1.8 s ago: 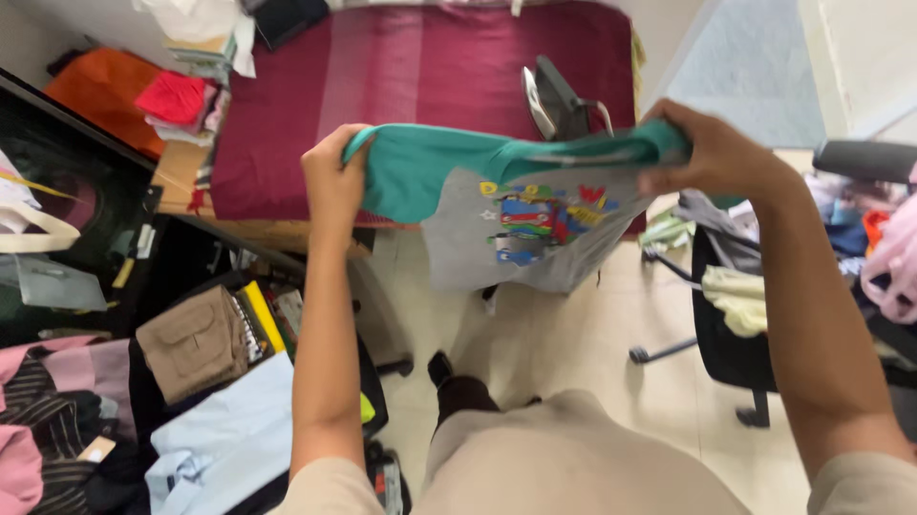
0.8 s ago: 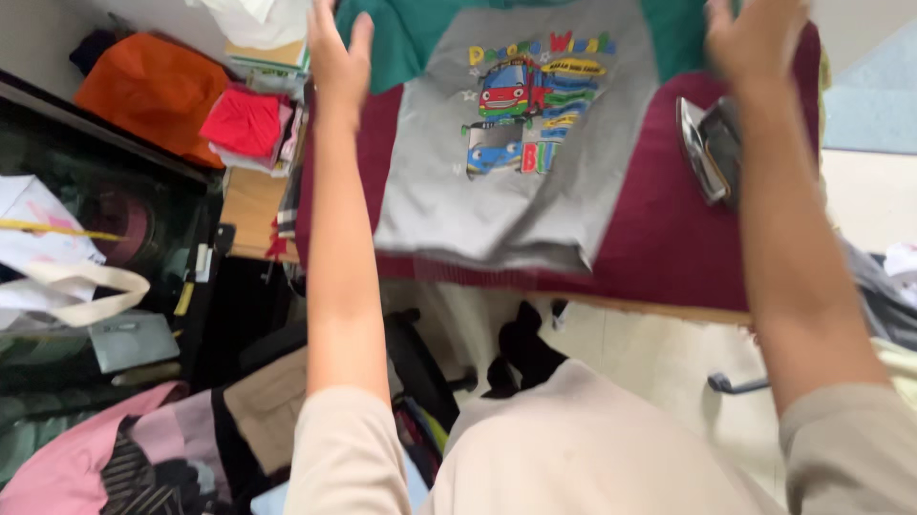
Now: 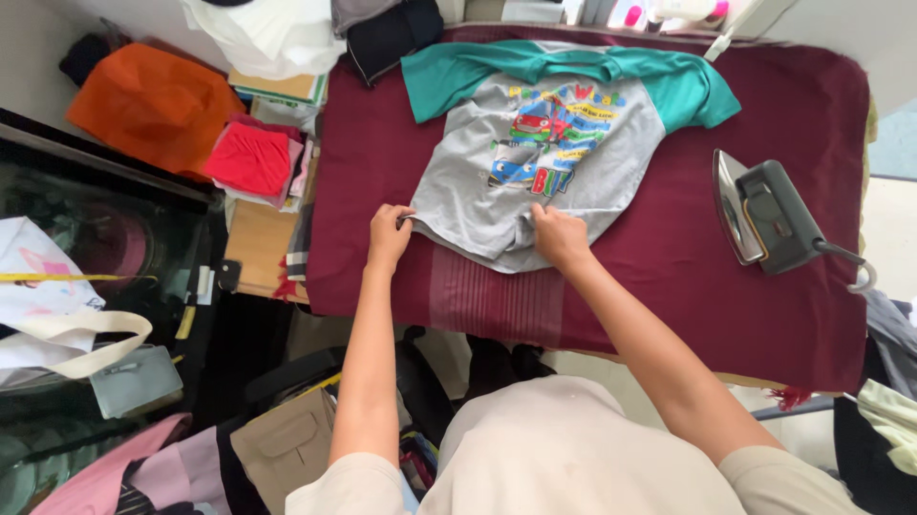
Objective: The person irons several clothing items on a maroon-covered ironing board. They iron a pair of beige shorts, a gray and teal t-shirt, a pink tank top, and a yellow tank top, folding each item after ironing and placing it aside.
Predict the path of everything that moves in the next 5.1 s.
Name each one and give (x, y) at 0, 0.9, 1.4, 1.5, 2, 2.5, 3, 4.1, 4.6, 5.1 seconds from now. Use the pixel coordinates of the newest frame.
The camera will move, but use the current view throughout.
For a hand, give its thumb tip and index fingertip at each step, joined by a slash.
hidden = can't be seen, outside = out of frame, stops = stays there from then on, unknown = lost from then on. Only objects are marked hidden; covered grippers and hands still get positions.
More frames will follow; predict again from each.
gray and teal t-shirt with bus print: (539, 152) outside (649, 21) (637, 14) (696, 25) (577, 184) (570, 170) stops
gray electric iron: (767, 215) (767, 215) (767, 215) (767, 215) (767, 215) (767, 215) (765, 175) (661, 226) (538, 246) (532, 120)
left hand: (408, 219)/(412, 208) outside outside outside (394, 50)/(421, 21) (435, 288)/(445, 279) (468, 216)/(451, 213) (469, 195)/(462, 201) (449, 268)/(450, 277) (444, 281)/(443, 290)
right hand: (539, 224)/(538, 205) outside outside outside outside (685, 332)/(674, 325) (758, 171)/(803, 153) (658, 215)/(686, 235) (530, 264)/(545, 258) (521, 122)/(544, 115)

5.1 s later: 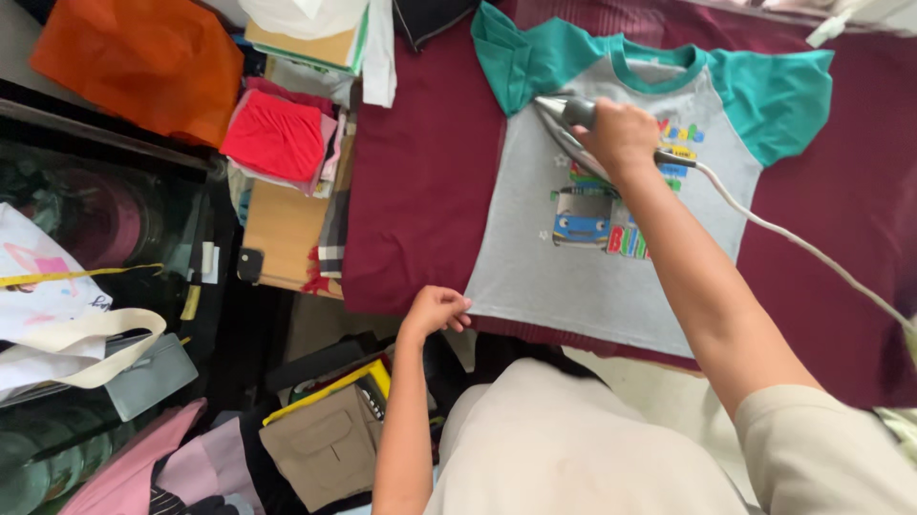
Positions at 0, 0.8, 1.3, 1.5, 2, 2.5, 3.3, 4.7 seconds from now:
gray and teal t-shirt with bus print: (619, 200) (629, 195) (630, 176) (628, 159) (627, 181) (622, 178) (637, 187) (559, 227)
gray electric iron: (587, 132) (575, 140) (567, 97) (598, 50) (522, 84) (544, 54) (749, 146) (616, 108)
left hand: (469, 300)/(468, 307) (472, 74)/(470, 73) (483, 12)/(468, 22) (460, 4)/(454, 18) (455, 78)/(454, 86) (442, 57)/(434, 59) (595, 23)/outside (507, 103)/(498, 103)
right hand: (572, 127)/(600, 119) (574, 139)/(601, 126) (568, 102)/(593, 88) (588, 47)/(614, 38) (523, 80)/(538, 63) (534, 46)/(557, 25) (760, 112)/(798, 122) (625, 82)/(657, 69)

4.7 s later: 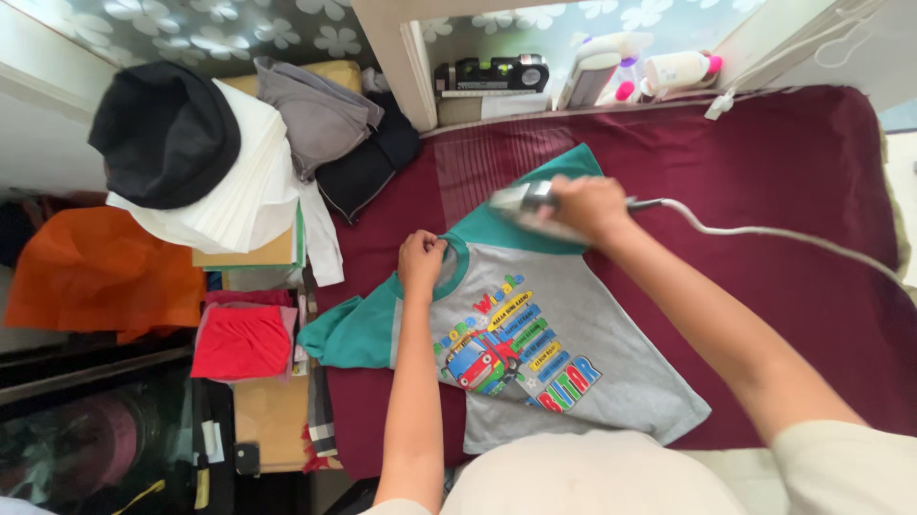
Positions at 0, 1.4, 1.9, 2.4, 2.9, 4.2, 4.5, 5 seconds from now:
gray and teal t-shirt with bus print: (523, 340) (637, 77) (567, 212) (552, 229) (549, 261) (541, 249) (537, 256) (547, 247)
gray electric iron: (545, 207) (771, 226) (771, 226) (771, 226) (756, 229) (452, 348) (524, 328) (645, 290)
left hand: (441, 239)/(432, 240) (303, 38)/(300, 38) (417, 302)/(416, 298) (430, 293)/(433, 272) (469, 445)/(482, 426) (428, 463)/(427, 464) (417, 448)/(412, 453) (431, 327)/(420, 336)
right hand: (539, 209)/(564, 190) outside (730, 305)/(718, 298) (688, 358)/(674, 339) (760, 237)/(799, 215) (448, 367)/(452, 353) (525, 334)/(532, 322) (646, 300)/(661, 288)

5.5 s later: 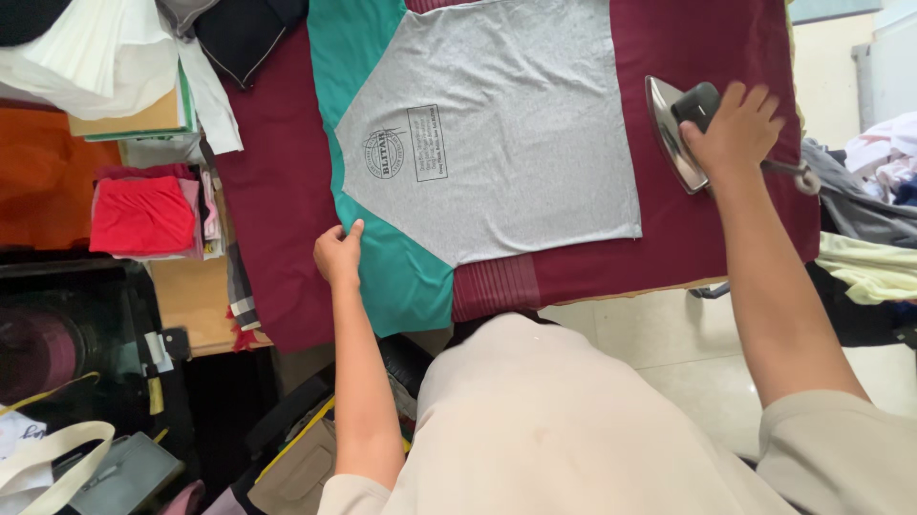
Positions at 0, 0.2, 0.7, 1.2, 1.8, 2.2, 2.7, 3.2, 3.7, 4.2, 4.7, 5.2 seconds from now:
gray and teal t-shirt with bus print: (484, 136) (486, 133) (492, 195) (486, 194) (486, 194) (486, 194) (486, 194) (486, 194) (486, 194) (488, 179) (483, 176) (466, 171)
gray electric iron: (691, 132) (706, 137) (706, 137) (578, 117) (359, 37) (354, 13) (492, 83) (566, 124) (660, 124) (708, 122) stops
left hand: (359, 221)/(350, 237) (372, 227)/(357, 240) (370, 298)/(354, 310) (336, 178)/(316, 171) (313, 165)/(309, 177) (313, 165)/(310, 175) (317, 168)/(316, 177) (321, 167)/(318, 176) (321, 172)/(318, 181) (379, 331)/(377, 322) (371, 328)/(346, 317) (317, 306)/(334, 285)
right hand: (675, 123)/(730, 88) (606, 251)/(609, 212) (651, 255)/(649, 240) (566, 97)/(589, 74) (350, 34)/(367, 9) (345, 11)/outside (493, 84)/(520, 70) (568, 130)/(595, 124) (655, 120)/(687, 113) (604, 271)/(640, 246) (616, 290)/(607, 268) (625, 240)/(627, 233)

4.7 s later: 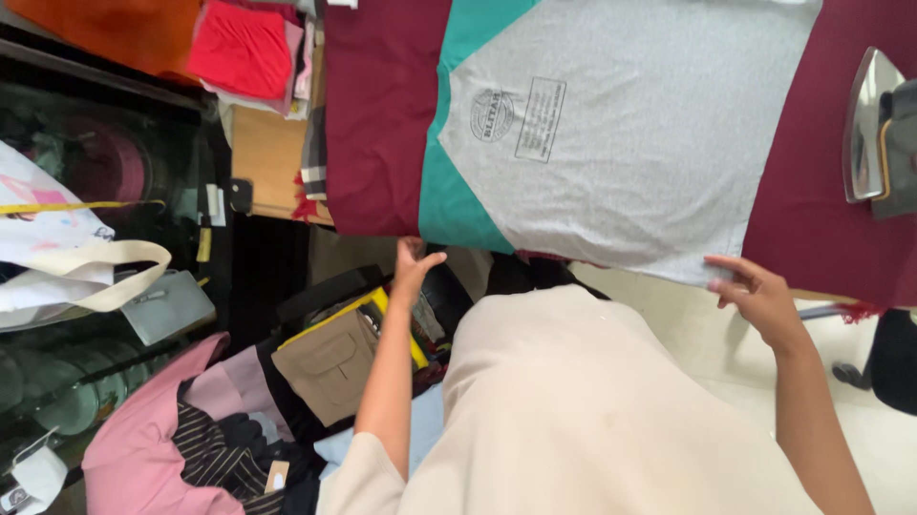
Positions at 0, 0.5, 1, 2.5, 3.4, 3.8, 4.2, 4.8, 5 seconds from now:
gray and teal t-shirt with bus print: (602, 132) (597, 117) (606, 92) (610, 102) (626, 117) (605, 113) (602, 145) stops
left hand: (442, 254)/(419, 237) (418, 210)/(436, 195) (431, 132)/(415, 137) (463, 149)/(415, 119) outside (444, 89)/(458, 72) (445, 68)/(432, 74) (450, 43)/(427, 32) (552, 98)/(552, 57)
right hand: (711, 285)/(708, 259) (742, 236)/(746, 229) (730, 186)/(739, 183) (708, 198)/(753, 167) (765, 29)/(763, 13) (769, 117)/(763, 104) (732, 159)/(720, 144) (716, 163)/(740, 117) (619, 116)/(652, 72)

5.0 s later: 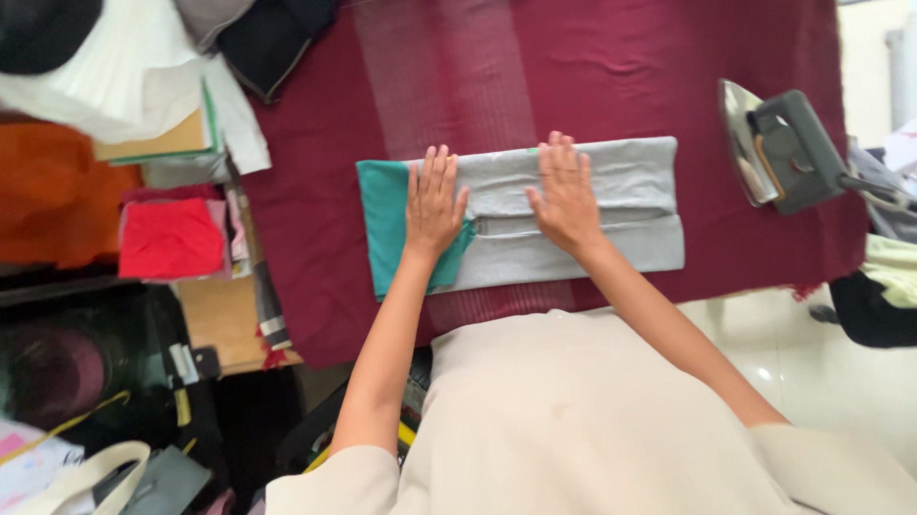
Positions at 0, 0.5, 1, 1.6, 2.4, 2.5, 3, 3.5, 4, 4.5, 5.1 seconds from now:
gray and teal t-shirt with bus print: (523, 219) (528, 214) (608, 210) (513, 215) (404, 277) (404, 341) outside outside outside outside hidden
left hand: (466, 189)/(452, 156) (561, 197)/(539, 151) (638, 230)/(615, 176) (457, 223)/(475, 206) (432, 254)/(459, 241) (383, 320)/(409, 292) outside/(461, 488) outside outside (590, 327)/(589, 315) outside
right hand: (530, 189)/(546, 145) (654, 198)/(689, 188) (746, 169)/(747, 138) (520, 224)/(527, 185) (487, 310)/(449, 290) (464, 380)/(422, 381) (470, 498)/(429, 468) (382, 485)/(351, 480) (398, 452)/(363, 455) (638, 321)/(622, 296) outside

